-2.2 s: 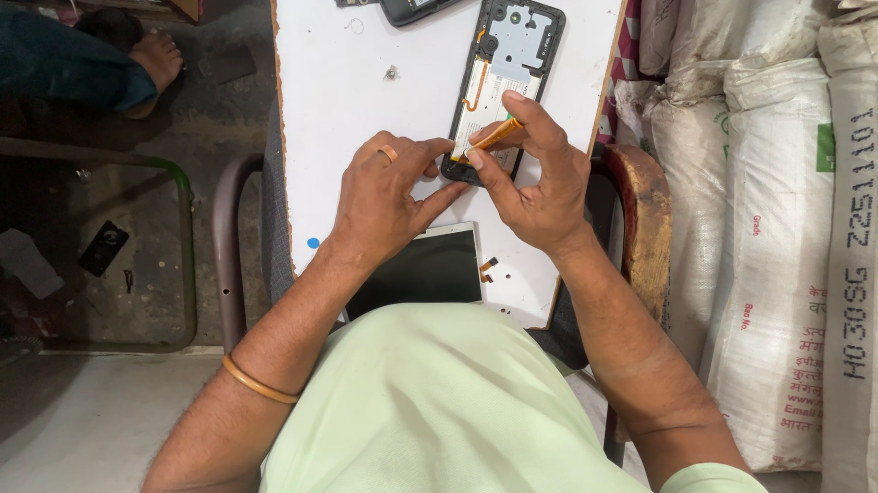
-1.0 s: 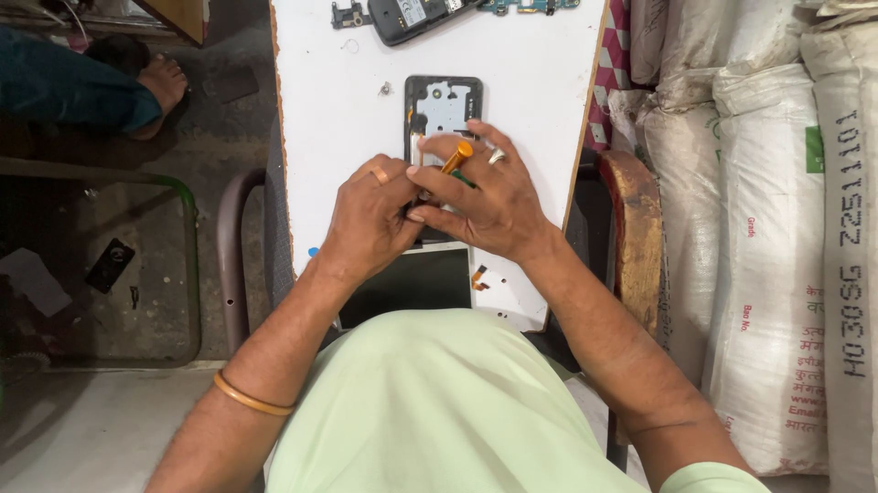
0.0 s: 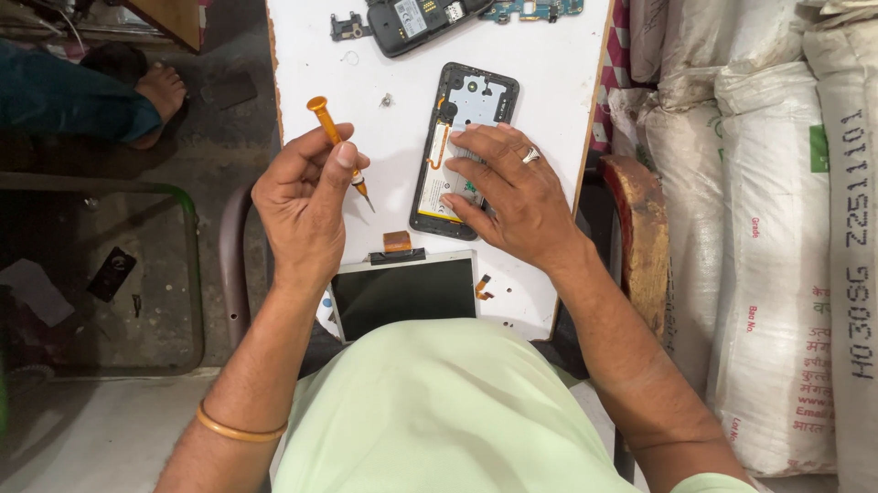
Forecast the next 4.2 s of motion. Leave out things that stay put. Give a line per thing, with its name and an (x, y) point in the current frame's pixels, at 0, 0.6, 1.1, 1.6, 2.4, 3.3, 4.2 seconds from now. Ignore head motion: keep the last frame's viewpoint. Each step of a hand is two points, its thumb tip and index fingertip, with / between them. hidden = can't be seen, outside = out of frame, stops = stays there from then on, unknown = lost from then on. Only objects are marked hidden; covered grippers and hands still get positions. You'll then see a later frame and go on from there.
opened black smartphone with exposed battery: (464, 151) (487, 120) stops
small orange screwdriver: (342, 149) (380, 157) (393, 169) (394, 169) (393, 168) (392, 167) (409, 187)
left hand: (350, 152)/(348, 132) (390, 163)/(384, 145) (402, 174)/(400, 156) (404, 176)/(402, 157) (404, 173)/(399, 158) (401, 173)/(398, 156) (425, 191)/(418, 180)
right hand: (444, 201)/(451, 168) (459, 168)/(473, 132) stops

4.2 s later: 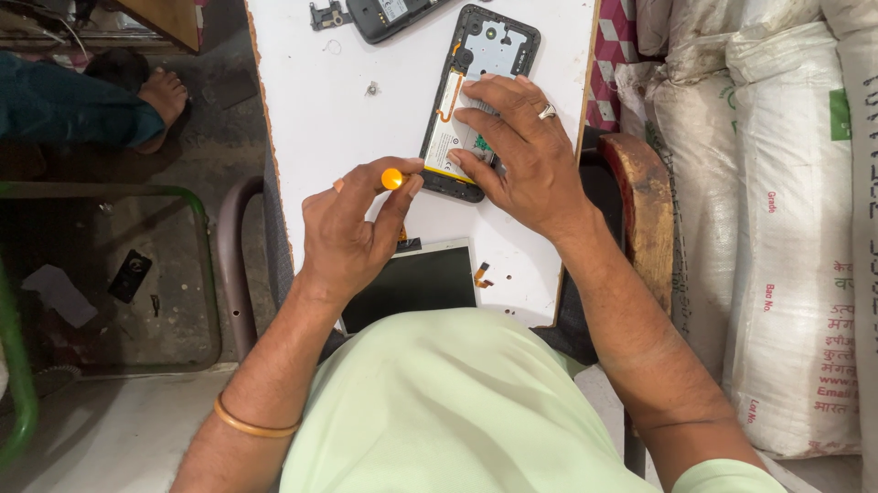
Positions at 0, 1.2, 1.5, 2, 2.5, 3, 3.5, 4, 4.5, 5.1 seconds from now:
small orange screwdriver: (397, 179) (396, 170) (395, 159) (409, 171) (408, 176) (426, 175) (429, 173) (432, 183) stops
left hand: (413, 183)/(405, 172) (414, 179)/(414, 158) (419, 165)/(389, 170) (425, 180)/(429, 157) (430, 181)/(426, 161) (426, 186)/(426, 169) (435, 186)/(432, 166) (430, 190)/(430, 175) (436, 197)/(437, 174) (434, 198)/(436, 179)
right hand: (449, 159)/(459, 119) (452, 159)/(462, 122) (451, 160)/(463, 122) (451, 158)/(460, 119) (440, 199)/(436, 146) (413, 249)/(421, 181) (408, 237)/(423, 169) (408, 242)/(422, 184) stops

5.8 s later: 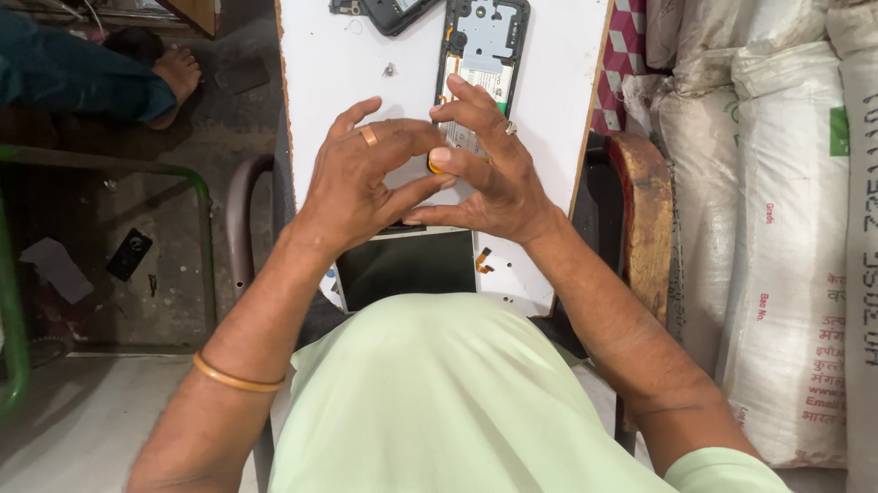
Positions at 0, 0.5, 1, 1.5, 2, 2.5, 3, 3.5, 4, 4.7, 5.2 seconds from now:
opened black smartphone with exposed battery: (480, 82) (478, 79) (479, 80) (480, 81) (479, 82) (481, 80) (477, 82) (474, 88) (459, 118) (496, 95) (486, 129)
small orange screwdriver: (434, 164) (434, 172) hidden hidden hidden hidden hidden hidden (449, 168) (515, 106) (516, 118)
left hand: (445, 183)/(435, 153) (435, 182)/(436, 155) (438, 177)/(442, 163) (443, 171)/(431, 158) (440, 172)/(434, 157) (441, 168)/(433, 151) (450, 169)/(434, 151) (449, 169)/(429, 153) (426, 206)/(421, 151) (423, 163)/(422, 107) (465, 214)/(430, 95)
right hand: (408, 228)/(432, 161) (409, 234)/(427, 164) (411, 244)/(432, 170) (409, 237)/(429, 160) (409, 232)/(431, 156) (408, 232)/(427, 159) (404, 227)/(426, 158) (404, 225)/(426, 159) (424, 207)/(432, 143) (476, 128)/(532, 50) (475, 144)/(531, 67)

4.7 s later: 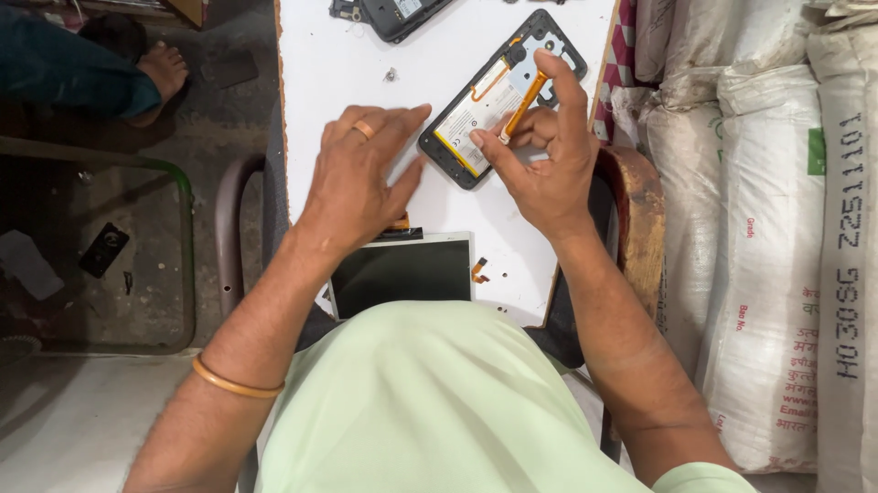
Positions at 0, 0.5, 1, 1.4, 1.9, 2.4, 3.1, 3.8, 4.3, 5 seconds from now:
opened black smartphone with exposed battery: (502, 100) (490, 133) (504, 152) (505, 156) (503, 161) stops
small orange screwdriver: (520, 112) (520, 124) (519, 134) (500, 144) (491, 145) (477, 147) (474, 150) (471, 147) (471, 142) (463, 158)
left hand: (424, 163)/(426, 107) (463, 216)/(438, 96) (456, 229)/(413, 109) stops
right hand: (479, 132)/(542, 58) (477, 147)/(539, 75) (505, 134)/(528, 94) (489, 147)/(505, 102) (488, 148)/(518, 105) (476, 150)/(492, 110) (471, 148)/(484, 115) (452, 148)/(477, 121) (447, 151)/(483, 109) (448, 163)/(463, 134)

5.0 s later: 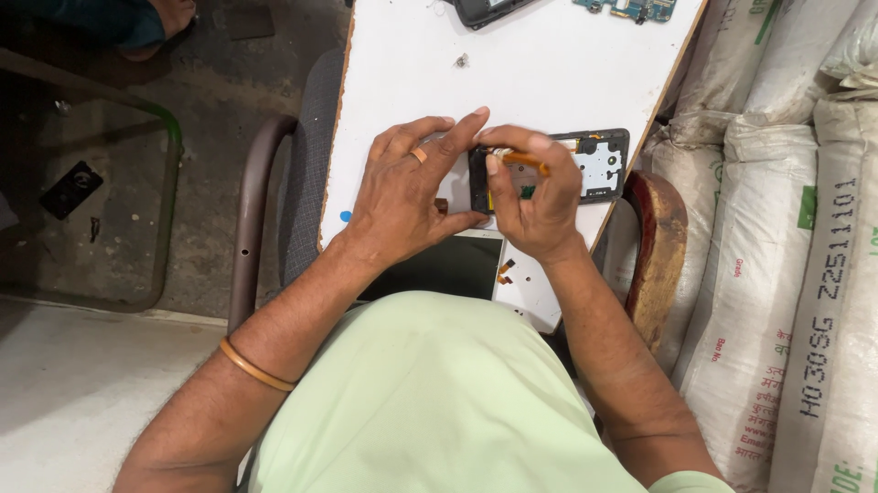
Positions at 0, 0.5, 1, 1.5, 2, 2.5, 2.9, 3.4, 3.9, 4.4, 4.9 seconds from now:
small orange screwdriver: (516, 159) (504, 158) (501, 156) (492, 154) (489, 155) (485, 156) (486, 156) (486, 157) (486, 157) (485, 158) (482, 171)
left hand: (484, 227)/(479, 113) (482, 228)/(484, 117) (470, 168)/(496, 137) (497, 168)/(486, 148) (495, 173)/(483, 150) (486, 183)/(495, 132) (490, 172)/(477, 154) (491, 169)/(477, 148) (493, 177)/(496, 139) (494, 182)/(484, 159) (490, 193)/(488, 167)
right hand: (492, 161)/(529, 136) (482, 162)/(516, 140) (517, 158)/(513, 144) (499, 148)/(503, 142) (488, 153)/(488, 152) (483, 155)/(490, 153) (454, 183)/(490, 156) (439, 181)/(493, 144) (439, 181)/(498, 139) (425, 221)/(489, 139) (419, 219)/(489, 154)

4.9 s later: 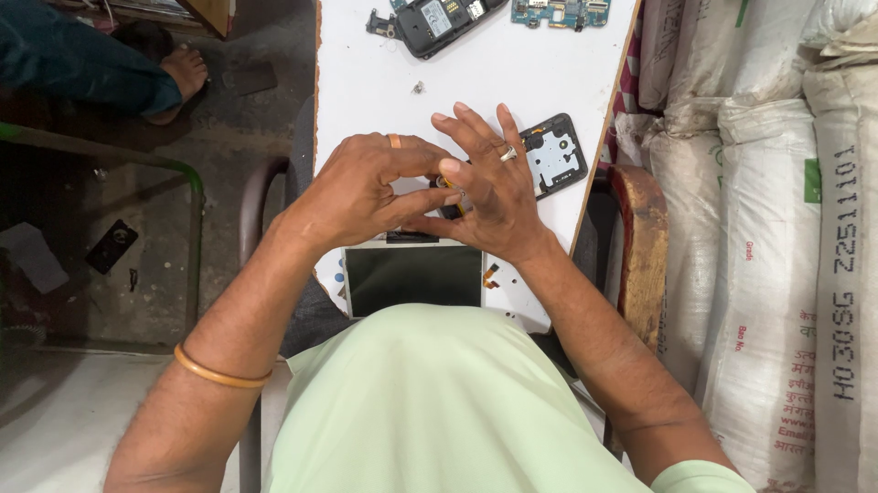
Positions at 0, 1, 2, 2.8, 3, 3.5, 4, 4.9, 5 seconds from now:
opened black smartphone with exposed battery: (509, 168) (518, 156) stops
left hand: (454, 200)/(451, 177) (461, 178)/(447, 165) (461, 174)/(450, 165) (462, 191)/(457, 154) (463, 178)/(453, 161) (461, 178)/(448, 160) (462, 173)/(445, 155) stops
right hand: (401, 233)/(441, 163) (420, 191)/(449, 155) (414, 210)/(449, 157) (410, 223)/(444, 162) stops

